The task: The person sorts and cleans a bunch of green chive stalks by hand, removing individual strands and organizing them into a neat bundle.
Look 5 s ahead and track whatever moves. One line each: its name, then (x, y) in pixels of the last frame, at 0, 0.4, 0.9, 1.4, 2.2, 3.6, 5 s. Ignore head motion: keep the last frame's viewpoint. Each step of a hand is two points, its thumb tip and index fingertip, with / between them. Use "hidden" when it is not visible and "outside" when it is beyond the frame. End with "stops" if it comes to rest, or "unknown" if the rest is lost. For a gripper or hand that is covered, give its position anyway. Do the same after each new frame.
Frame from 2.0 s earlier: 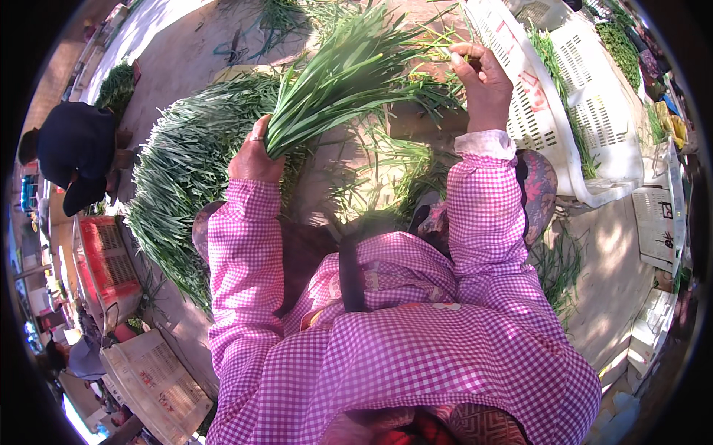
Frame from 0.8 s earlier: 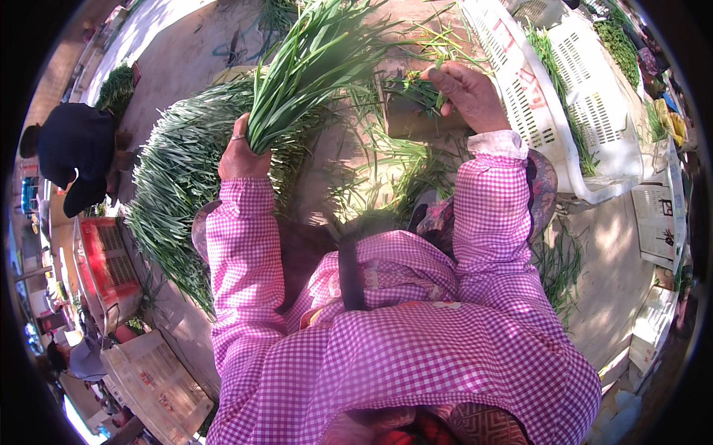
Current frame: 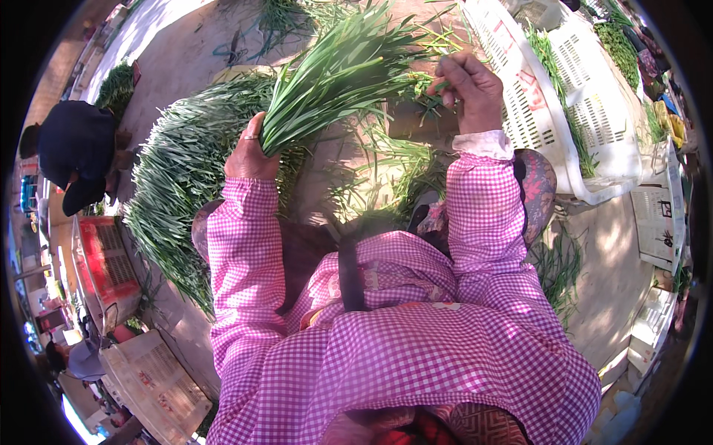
bunch of green chives: (321, 89) (322, 89) (340, 97) (331, 100) (330, 108) (337, 116) (335, 118)
left hand: (275, 143)/(262, 114) (276, 144)/(262, 116) (286, 149)/(280, 114) (280, 154)/(275, 115) (268, 155)/(281, 114) (261, 140)/(280, 113) (268, 139)/(291, 114)
right hand: (444, 62)/(434, 72) (428, 68)/(435, 68) (456, 57)/(449, 64) (388, 83)/(398, 84) (380, 97)/(382, 87) (432, 74)/(432, 65) (386, 85)/(396, 82)

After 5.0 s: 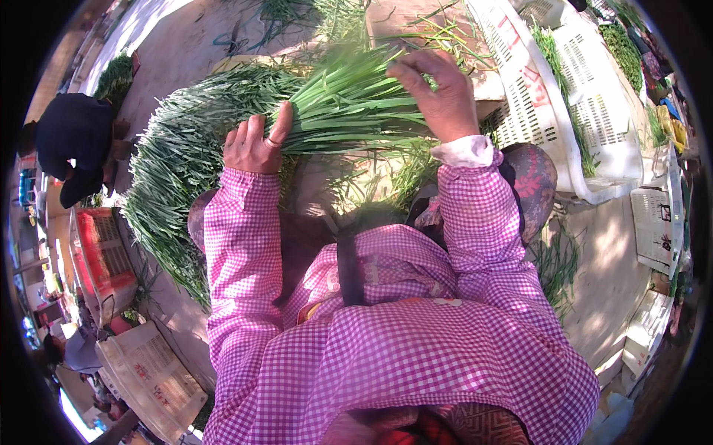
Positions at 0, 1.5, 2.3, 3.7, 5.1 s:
bunch of green chives: (338, 107) (328, 100) (319, 92) (313, 85) (345, 83)
left hand: (269, 127)/(293, 102) (253, 129)/(271, 96) (248, 130)/(257, 96) (255, 135)/(248, 95) (344, 145)/(315, 117)
right hand: (391, 75)/(401, 72) (511, 49)/(500, 55) (491, 50)/(481, 60) (416, 82)/(417, 64) (331, 127)/(327, 108)

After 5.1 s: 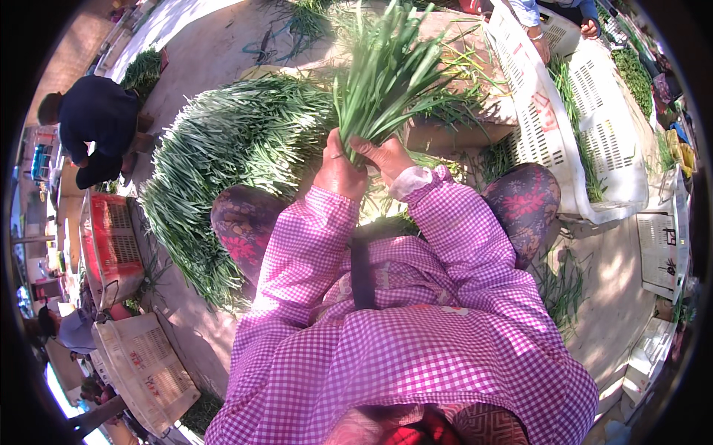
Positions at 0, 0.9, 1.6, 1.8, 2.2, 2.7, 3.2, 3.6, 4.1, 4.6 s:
bunch of green chives: (371, 100) (331, 142) (311, 154) (307, 154) (299, 156) (286, 155) (322, 148) (333, 145) (329, 148) (327, 147)
left hand: (365, 159)/(340, 130) (318, 158)/(347, 133) (279, 138)/(300, 119) (273, 140)/(288, 116) (260, 152)/(266, 128) (248, 150)/(256, 130) (315, 142)/(330, 130) (319, 141)/(327, 141) (318, 148)/(336, 137) (318, 148)/(344, 139)
right hand: (356, 139)/(353, 122) (357, 192)/(343, 176) (371, 133)/(352, 129) (379, 125)/(360, 119) (378, 130)/(365, 125) (404, 149)/(405, 123) (345, 172)/(361, 131) (357, 142)/(369, 137) (358, 149)/(360, 162) (359, 160)/(361, 159)

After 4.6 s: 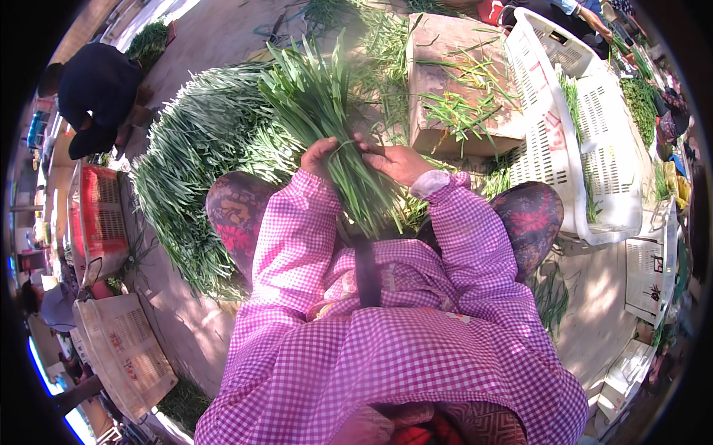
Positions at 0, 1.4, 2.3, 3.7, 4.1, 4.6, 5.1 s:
bunch of green chives: (336, 139) (339, 131) (356, 133) (370, 130) (366, 128) (361, 129) (366, 133)
left hand: (329, 140)/(356, 133) (352, 143)/(353, 132) (371, 154)/(367, 144) (380, 149)/(377, 139) (381, 144)/(378, 138) (377, 140)/(375, 139) (388, 154)/(386, 140)
right hand: (368, 157)/(368, 156) (383, 137)/(390, 132) (431, 106)/(431, 94) (478, 100)/(465, 106) (442, 109)/(440, 107) (449, 109)/(448, 104) (416, 115)/(424, 102)

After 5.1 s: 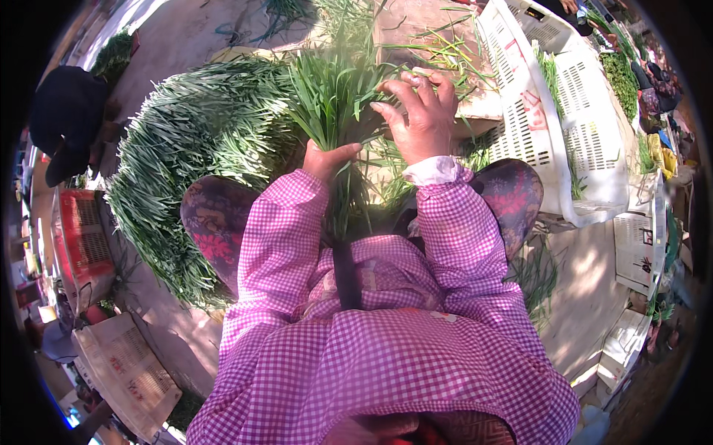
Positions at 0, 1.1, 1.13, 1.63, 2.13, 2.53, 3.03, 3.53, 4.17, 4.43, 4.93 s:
left hand: (356, 148)/(354, 133) (347, 139)/(344, 135) (348, 140)/(345, 135) (348, 143)/(344, 141) (353, 148)/(348, 142) (350, 147)/(348, 144) (351, 146)/(347, 141) (348, 147)/(341, 138) (356, 154)/(350, 141) (361, 163)/(362, 141) (359, 156)/(354, 147)
right hand: (382, 106)/(389, 91) (384, 102)/(393, 101) (385, 102)/(394, 102) (411, 80)/(416, 74) (371, 116)/(372, 93) (363, 117)/(369, 107) (429, 78)/(427, 80) (425, 82)/(421, 74) (455, 74)/(453, 77) (399, 89)/(410, 80) (454, 72)/(455, 71)

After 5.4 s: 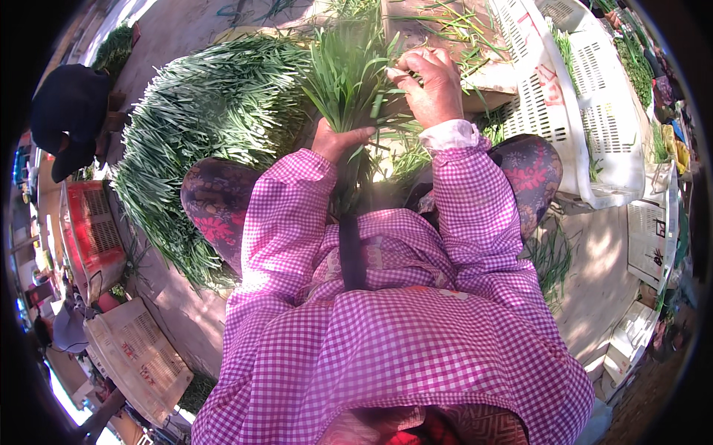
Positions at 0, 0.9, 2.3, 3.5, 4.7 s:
bunch of green chives: (348, 109) (340, 100) (336, 95) (305, 41) (294, 78)
left hand: (373, 129)/(366, 118) (364, 125)/(361, 107) (360, 116)/(358, 103) (280, 51)/(289, 18) (280, 76)/(293, 67)
right hand: (389, 75)/(400, 71) (430, 45)/(430, 45) (345, 128)/(344, 123) (434, 53)/(426, 53) (437, 37)/(435, 43)

